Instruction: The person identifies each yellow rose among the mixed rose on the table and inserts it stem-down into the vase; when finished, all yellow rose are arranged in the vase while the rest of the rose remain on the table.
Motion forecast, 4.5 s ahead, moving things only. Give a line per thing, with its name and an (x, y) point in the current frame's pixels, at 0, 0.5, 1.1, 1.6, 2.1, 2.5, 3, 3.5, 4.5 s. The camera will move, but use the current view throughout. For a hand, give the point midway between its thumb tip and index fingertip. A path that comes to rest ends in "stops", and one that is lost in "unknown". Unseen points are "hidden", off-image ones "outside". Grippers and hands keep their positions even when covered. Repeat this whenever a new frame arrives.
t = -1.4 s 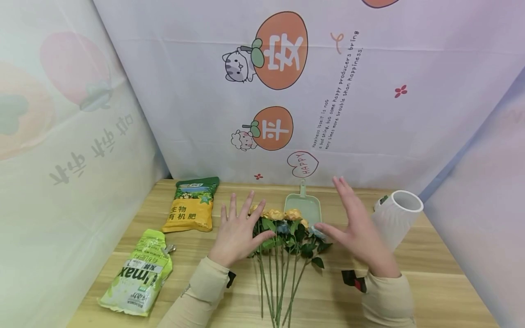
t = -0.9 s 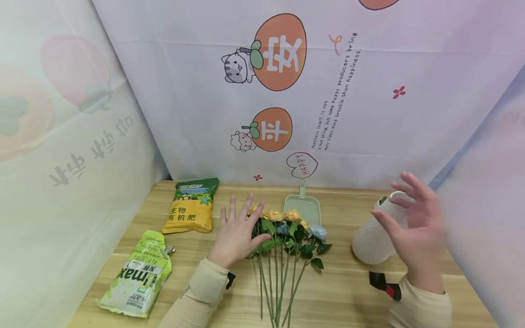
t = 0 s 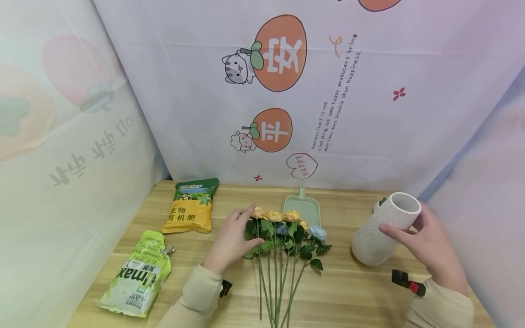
yellow rose: (258, 248) (259, 248) (257, 248) (256, 233) (285, 176) (331, 133) (393, 117) (404, 139) (393, 158)
left hand: (265, 222) (267, 255) (265, 255) (263, 237) (293, 186) (342, 154) (403, 138) (412, 156) (400, 179)

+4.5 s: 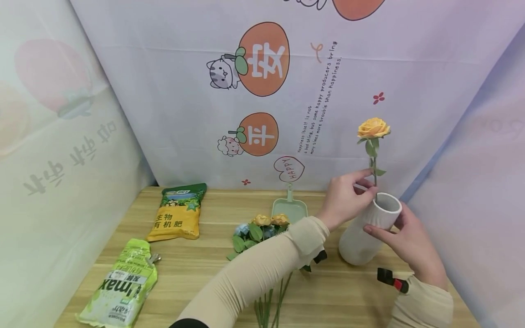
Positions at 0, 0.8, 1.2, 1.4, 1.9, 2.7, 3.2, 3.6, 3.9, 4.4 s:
yellow rose: (374, 159) (379, 172) (387, 177) (392, 182) (392, 193) stops
left hand: (382, 180) (383, 194) (382, 199) (381, 200) (376, 197) (369, 197) (325, 212) (293, 225) (277, 231) (265, 247)

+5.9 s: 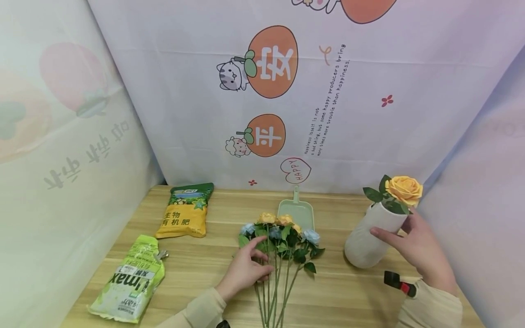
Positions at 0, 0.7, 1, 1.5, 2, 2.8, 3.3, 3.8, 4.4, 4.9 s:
yellow rose: (268, 249) (265, 224) (270, 200) (317, 154) (373, 134) (378, 147) (380, 159) (393, 167) stops
left hand: (275, 252) (271, 218) (277, 196) (325, 155) (382, 137) (386, 157) (387, 174) (384, 186) (383, 191) (373, 200)

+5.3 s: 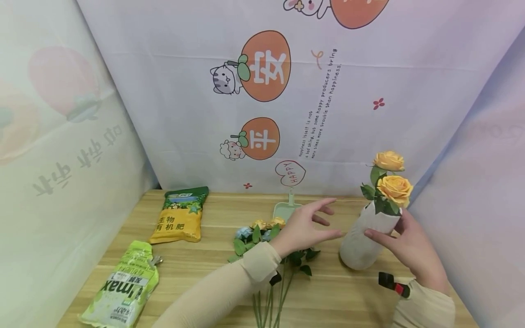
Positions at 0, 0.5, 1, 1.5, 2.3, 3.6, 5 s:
yellow rose: (260, 229) (260, 229) (260, 229) (260, 229) (257, 257) (255, 255) (260, 238)
left hand: (346, 216) (297, 232) (275, 252) (273, 262) (270, 272) (267, 269) (269, 247)

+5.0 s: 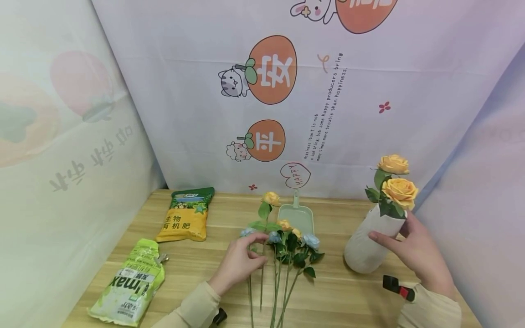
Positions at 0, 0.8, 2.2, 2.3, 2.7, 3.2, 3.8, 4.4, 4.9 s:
yellow rose: (265, 235) (281, 199) (370, 132) (372, 133) (373, 139) (379, 151) (372, 167) (375, 177) (378, 179)
left hand: (273, 248) (288, 211) (382, 156) (384, 157) (386, 163) (387, 177) (385, 184) (385, 197) (383, 194)

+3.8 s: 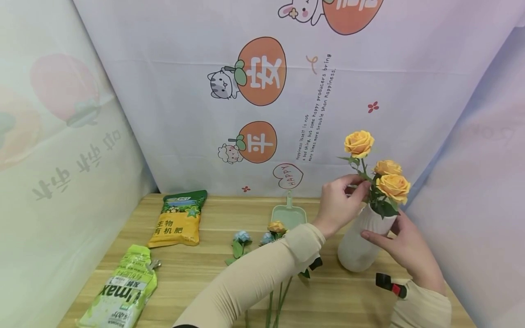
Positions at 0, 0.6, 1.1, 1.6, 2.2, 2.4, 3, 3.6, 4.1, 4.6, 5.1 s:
yellow rose: (363, 166) (366, 176) (369, 178) (373, 182) stops
left hand: (375, 183) (375, 195) (373, 193) (371, 196) (353, 202) (341, 209) (303, 231) (282, 251) (282, 267) (283, 277) (283, 285)

